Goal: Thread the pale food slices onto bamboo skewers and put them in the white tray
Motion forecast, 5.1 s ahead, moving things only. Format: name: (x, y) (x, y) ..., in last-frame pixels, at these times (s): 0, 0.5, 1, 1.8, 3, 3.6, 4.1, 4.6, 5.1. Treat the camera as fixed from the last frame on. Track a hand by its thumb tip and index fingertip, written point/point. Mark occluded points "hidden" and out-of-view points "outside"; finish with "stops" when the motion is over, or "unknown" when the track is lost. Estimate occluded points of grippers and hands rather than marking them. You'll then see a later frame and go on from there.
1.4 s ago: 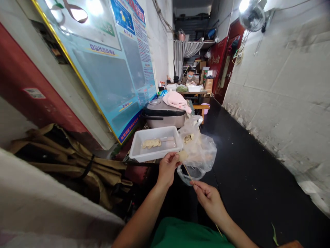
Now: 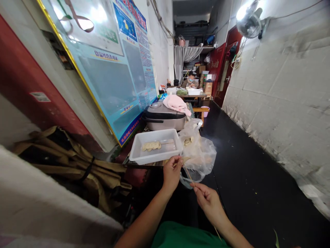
bamboo skewer: (201, 198) (199, 198) (199, 197) (198, 194) (199, 194) (201, 193) (201, 195) (198, 196) (196, 193)
pale food slice: (182, 160) (183, 161) (183, 161) (183, 160) (187, 160) (189, 160) (194, 163) (191, 165) (187, 162)
left hand: (183, 160)/(183, 159) (184, 160)/(184, 160) (183, 159)/(181, 159) (183, 158)/(181, 158) (185, 158)/(184, 159) (188, 159)/(185, 159) (191, 163)/(189, 163) (189, 161)/(192, 161) (187, 158)/(186, 157)
right hand: (193, 187)/(187, 185) (193, 186)/(188, 184) (193, 187)/(188, 181) (194, 187)/(189, 179) (194, 184)/(189, 180) (194, 182)/(189, 179) (194, 178)/(190, 176) (191, 179)/(188, 178) (193, 190)/(189, 191)

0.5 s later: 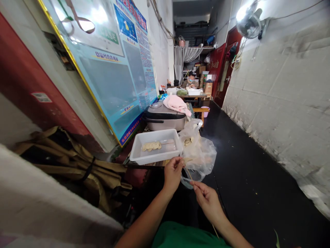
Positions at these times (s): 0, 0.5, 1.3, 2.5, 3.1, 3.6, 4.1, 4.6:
pale food slice: (184, 161) (183, 161) (183, 160) (187, 160) (189, 160) (194, 163) (191, 165) (188, 162)
left hand: (184, 160)/(184, 160) (183, 159)/(181, 159) (183, 158)/(182, 158) (185, 158)/(184, 159) (188, 159)/(186, 159) (191, 163)/(189, 163) (189, 161)/(192, 161) (187, 158)/(186, 157)
right hand: (193, 185)/(188, 183) (194, 186)/(188, 181) (194, 187)/(189, 179) (194, 184)/(189, 180) (194, 182)/(189, 179) (194, 178)/(190, 175) (192, 179)/(188, 178) (193, 190)/(189, 191)

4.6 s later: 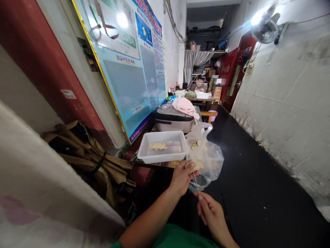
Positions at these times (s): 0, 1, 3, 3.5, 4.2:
bamboo skewer: (201, 198) (223, 201) (227, 199) (222, 201) (225, 198)
pale food slice: (194, 166) (219, 170) (221, 174) (216, 174) (219, 173)
left hand: (194, 161)/(193, 161) (200, 151)/(202, 149) unknown
right hand: (199, 195)/(194, 195) (220, 190)/(213, 187) (225, 192)/(217, 191) (219, 193)/(212, 191) (223, 191)/(215, 190)

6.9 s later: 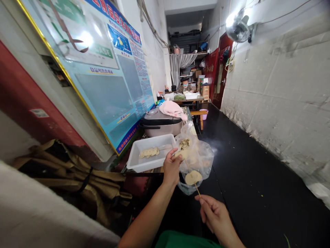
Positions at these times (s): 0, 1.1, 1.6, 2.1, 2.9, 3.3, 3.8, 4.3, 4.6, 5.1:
pale food slice: (181, 155) (185, 157) (186, 157) (186, 157) (183, 157) (185, 158) (187, 159) (188, 159) (189, 159) (191, 160)
left hand: (182, 155)/(177, 149) (185, 158)/(179, 150) (184, 157)/(178, 151) (183, 156)/(179, 151) (182, 154)/(180, 152) (183, 155)/(180, 152) (186, 156)/(183, 153) (184, 157)/(180, 149) (184, 158)/(181, 148) (187, 160)/(184, 149)
right hand: (199, 197)/(193, 199) (198, 196)/(192, 196) (199, 197)/(193, 195) (200, 198)/(193, 192) (200, 199)/(193, 192) (200, 197)/(194, 191) (201, 197)/(194, 190) (202, 198)/(195, 192) stops

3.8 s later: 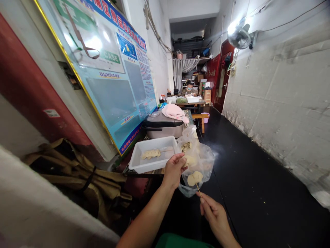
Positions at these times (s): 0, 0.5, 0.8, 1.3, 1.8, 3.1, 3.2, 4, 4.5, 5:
pale food slice: (188, 161) (189, 161) (190, 161) (192, 161) (195, 164) (191, 166) (191, 166) (195, 166) (195, 167) (200, 177)
left hand: (187, 158)/(184, 154) (185, 159)/(182, 151) (185, 159)/(182, 150) (188, 162)/(185, 151) (190, 160)/(191, 158) (188, 162)/(192, 162) (189, 162)/(192, 161) (192, 167)/(195, 167) (195, 169)/(197, 171) (197, 174)/(200, 180)
right hand: (201, 199)/(194, 192) (202, 199)/(195, 194) (203, 199)/(196, 194) (203, 199)/(196, 195) (202, 196)/(196, 191) (196, 195)/(191, 194) (196, 196)/(190, 194) (198, 192)/(193, 192) (197, 192)/(194, 200) (198, 192)/(198, 205)

